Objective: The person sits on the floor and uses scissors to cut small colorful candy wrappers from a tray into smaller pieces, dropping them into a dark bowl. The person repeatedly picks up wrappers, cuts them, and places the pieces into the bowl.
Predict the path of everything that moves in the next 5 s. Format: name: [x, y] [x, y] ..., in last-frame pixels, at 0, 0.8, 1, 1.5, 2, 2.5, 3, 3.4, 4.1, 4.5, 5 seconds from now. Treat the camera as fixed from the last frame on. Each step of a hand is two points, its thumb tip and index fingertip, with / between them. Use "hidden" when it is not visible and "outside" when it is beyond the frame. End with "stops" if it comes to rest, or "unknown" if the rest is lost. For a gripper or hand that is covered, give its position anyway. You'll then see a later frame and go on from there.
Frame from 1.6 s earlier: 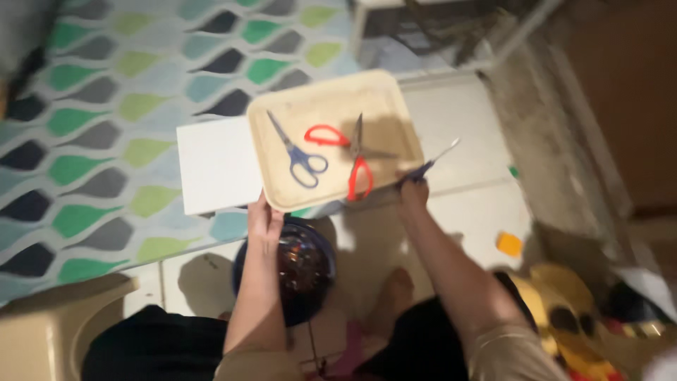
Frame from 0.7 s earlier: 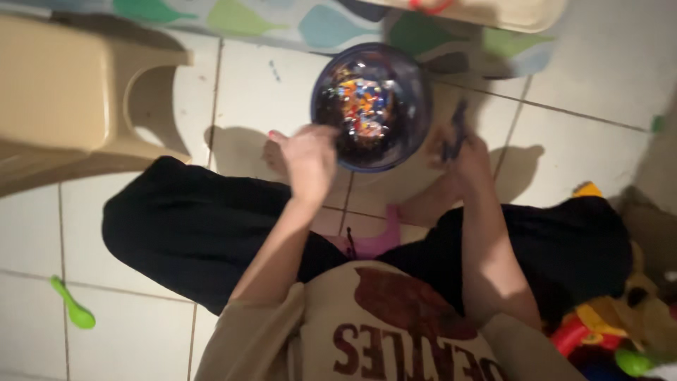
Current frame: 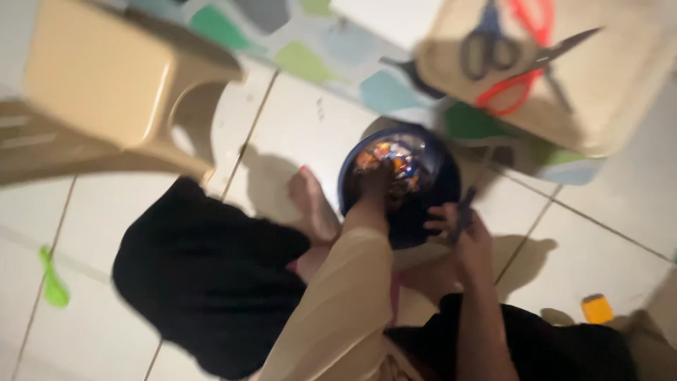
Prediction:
dark blue-handled scissors: [467, 205] [492, 227] [500, 246] [488, 225] [460, 230] [406, 235] [395, 232] [391, 233] [391, 225] [401, 219] [405, 222]
dark blue bowl: [400, 184] [408, 201] [407, 200] [391, 179] stops
pink and blue candy wrapper: hidden hidden hidden hidden [388, 174] [393, 197] [381, 191] [385, 197] [382, 192] hidden hidden
left hand: [396, 188]/[390, 170] [396, 154]/[411, 141] [394, 159]/[395, 151] [396, 158]/[398, 150] [390, 175]/[392, 170] [380, 198]/[386, 190] [372, 193]/[373, 184] [376, 197]/[365, 177] [378, 190]/[360, 177] [388, 159]/[381, 151] [376, 111]/[380, 109]
right hand: [451, 207]/[447, 205] [481, 247]/[472, 243] [496, 274]/[482, 262] [480, 247]/[465, 239] [451, 244]/[451, 234] [406, 255]/[402, 262] [390, 253]/[388, 258] [388, 253]/[386, 259] [388, 245]/[384, 254] [397, 231]/[389, 246] [403, 235]/[392, 247]

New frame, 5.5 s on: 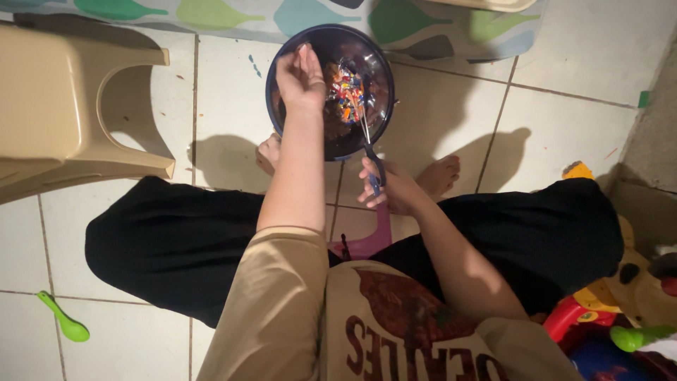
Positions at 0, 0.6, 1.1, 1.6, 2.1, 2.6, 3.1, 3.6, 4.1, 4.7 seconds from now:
dark blue-handled scissors: [368, 147] [368, 148] [370, 149] [359, 148] [356, 148] [356, 148] [361, 146] [385, 142] [464, 144] [444, 146]
pale pink candy wrapper: hidden hidden [329, 106] [337, 125] [322, 121] [338, 125] hidden hidden hidden hidden
left hand: [291, 53]/[297, 49] [284, 36]/[291, 38] [322, 99]/[323, 93] [333, 131]/[315, 104] [320, 122]/[310, 108] [330, 134]/[311, 111] [317, 118]/[295, 98] [314, 101]/[313, 89] [416, 137]/[411, 126] [417, 113]/[417, 112]
right hand: [368, 159]/[364, 175] [366, 160]/[363, 174] [371, 164]/[372, 175] [361, 166]/[368, 174] [359, 169]/[363, 177] [360, 163]/[366, 177] [364, 166]/[371, 176] [390, 156]/[387, 175] [457, 154]/[462, 156] [441, 161]/[446, 166]

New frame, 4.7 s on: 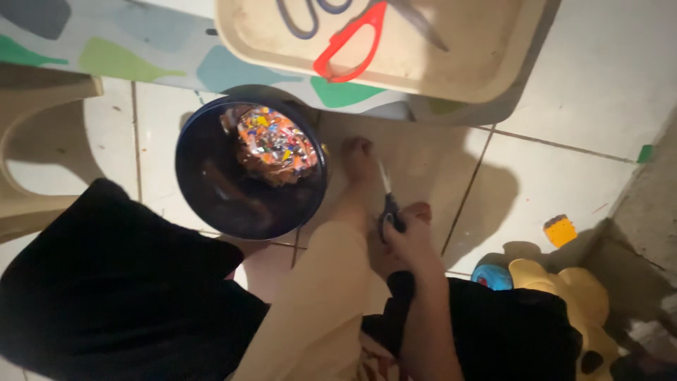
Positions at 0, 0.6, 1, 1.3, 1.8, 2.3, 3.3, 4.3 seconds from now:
dark blue-handled scissors: [389, 200] [339, 196] [322, 190] [325, 188] [316, 171] [296, 176] [276, 220] [267, 222]
small pale wrapper strip: hidden hidden hidden hidden [263, 215] [258, 207] [250, 194] [250, 184]
left hand: [371, 147]/[372, 145] [278, 192]/[272, 187] [282, 165]/[284, 161] [272, 161]/[268, 150] [261, 234]/[260, 220] [269, 221]/[267, 212] [236, 202]/[244, 193] [242, 192]/[244, 180]
right hand: [384, 220]/[393, 220] [321, 226]/[338, 222] [308, 223]/[328, 220] [316, 220]/[333, 217] [280, 207]/[289, 192] [271, 202]/[285, 190] [279, 240]/[288, 250] [263, 247]/[283, 252]

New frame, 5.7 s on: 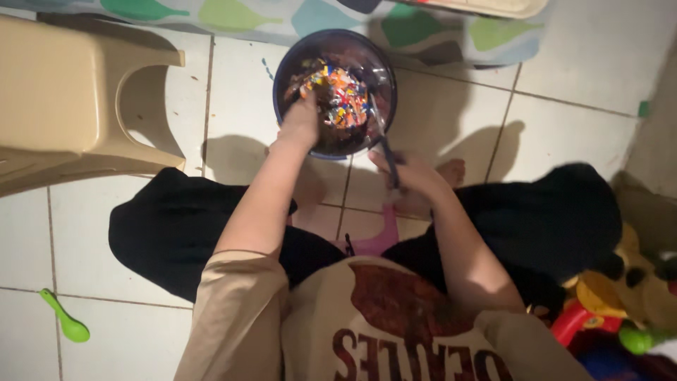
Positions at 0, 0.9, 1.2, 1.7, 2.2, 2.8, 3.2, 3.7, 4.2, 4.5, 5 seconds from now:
dark blue-handled scissors: [384, 142] [387, 137] [384, 138] [386, 134] [385, 130] [362, 138] [354, 151] [360, 145] [379, 140] [383, 138] [385, 136]
left hand: [312, 114]/[310, 99] [352, 135]/[353, 120] [323, 131]/[320, 104] [351, 85]/[338, 86] [341, 85]/[337, 83] [325, 121]/[330, 115] [316, 117]/[320, 113] [325, 119]/[327, 114] [282, 94]/[274, 79] [311, 95]/[314, 87] [336, 95]/[330, 93]
right hand: [372, 153]/[384, 174] [374, 149]/[379, 165] [372, 150]/[380, 167] [373, 147]/[380, 164] [373, 147]/[376, 159] [361, 159]/[364, 170] [354, 161]/[356, 180] [355, 162]/[367, 179] [384, 145]/[374, 172] stops

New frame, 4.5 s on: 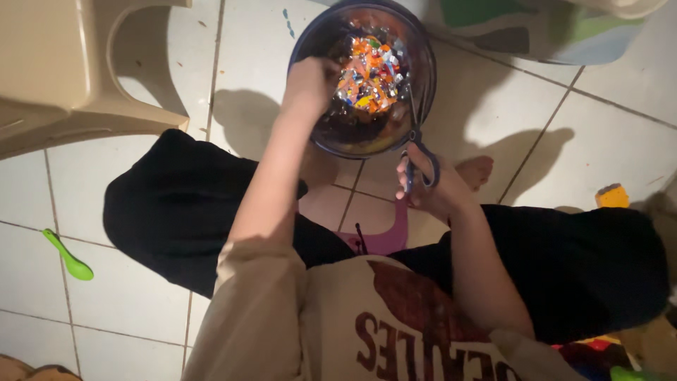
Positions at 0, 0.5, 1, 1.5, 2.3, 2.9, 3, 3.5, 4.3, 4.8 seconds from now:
dark blue-handled scissors: [415, 134] [416, 131] [396, 145] [390, 147] [380, 151] [390, 121] [391, 121] [419, 123] [386, 142] [409, 138]
orange wrapper strip: hidden hidden [369, 91] [353, 116] [341, 113] hidden hidden hidden hidden hidden
left hand: [337, 74]/[341, 64] [360, 69]/[354, 66] [358, 96]/[358, 85] [333, 132]/[331, 124] [331, 119]/[329, 111] [344, 110]/[340, 103] [338, 104]/[339, 93] [337, 95]/[339, 93] [364, 125]/[365, 124] [332, 83]/[333, 83]
right hand: [414, 145]/[404, 169] [412, 141]/[402, 167] [394, 162]/[392, 177] [389, 169]/[387, 174] [379, 162]/[380, 180] [384, 135]/[391, 154] [388, 138]/[392, 155] [405, 132]/[407, 151] [382, 168]/[386, 177] [408, 147]/[396, 168]

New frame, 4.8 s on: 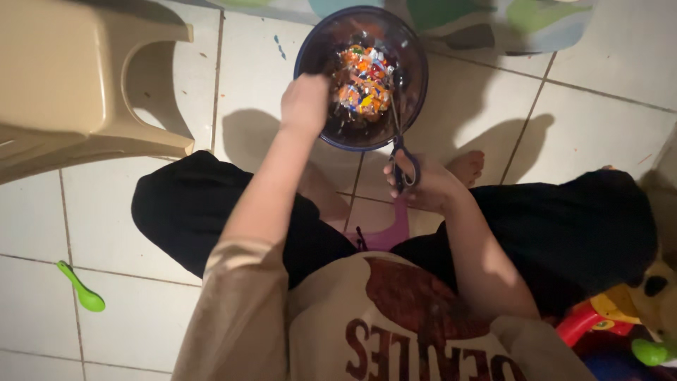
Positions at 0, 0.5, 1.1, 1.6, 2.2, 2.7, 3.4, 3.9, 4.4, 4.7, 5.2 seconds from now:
dark blue-handled scissors: [399, 142] [406, 136] [407, 131] [393, 135] [377, 134] [372, 131] [395, 137] [397, 133] [388, 139] stops
orange and silver candy wrapper: hidden hidden [367, 89] [347, 92] [357, 91] [360, 102] hidden hidden hidden hidden hidden
left hand: [322, 95]/[324, 95] [370, 94]/[371, 93] [373, 95]/[367, 95] [345, 90]/[354, 96] [343, 95]/[347, 94] [353, 108]/[355, 104] [313, 89]/[326, 80] [375, 90]/[319, 77] [380, 107]/[367, 76] [343, 86]/[333, 70] [375, 98]/[378, 95]
right hand: [399, 151]/[389, 173] [402, 147]/[394, 171] [401, 139]/[394, 161] [383, 146]/[385, 164] [373, 160]/[376, 165] [367, 153]/[376, 167] [385, 154]/[395, 171] [387, 140]/[388, 163] [378, 150]/[384, 172] stops

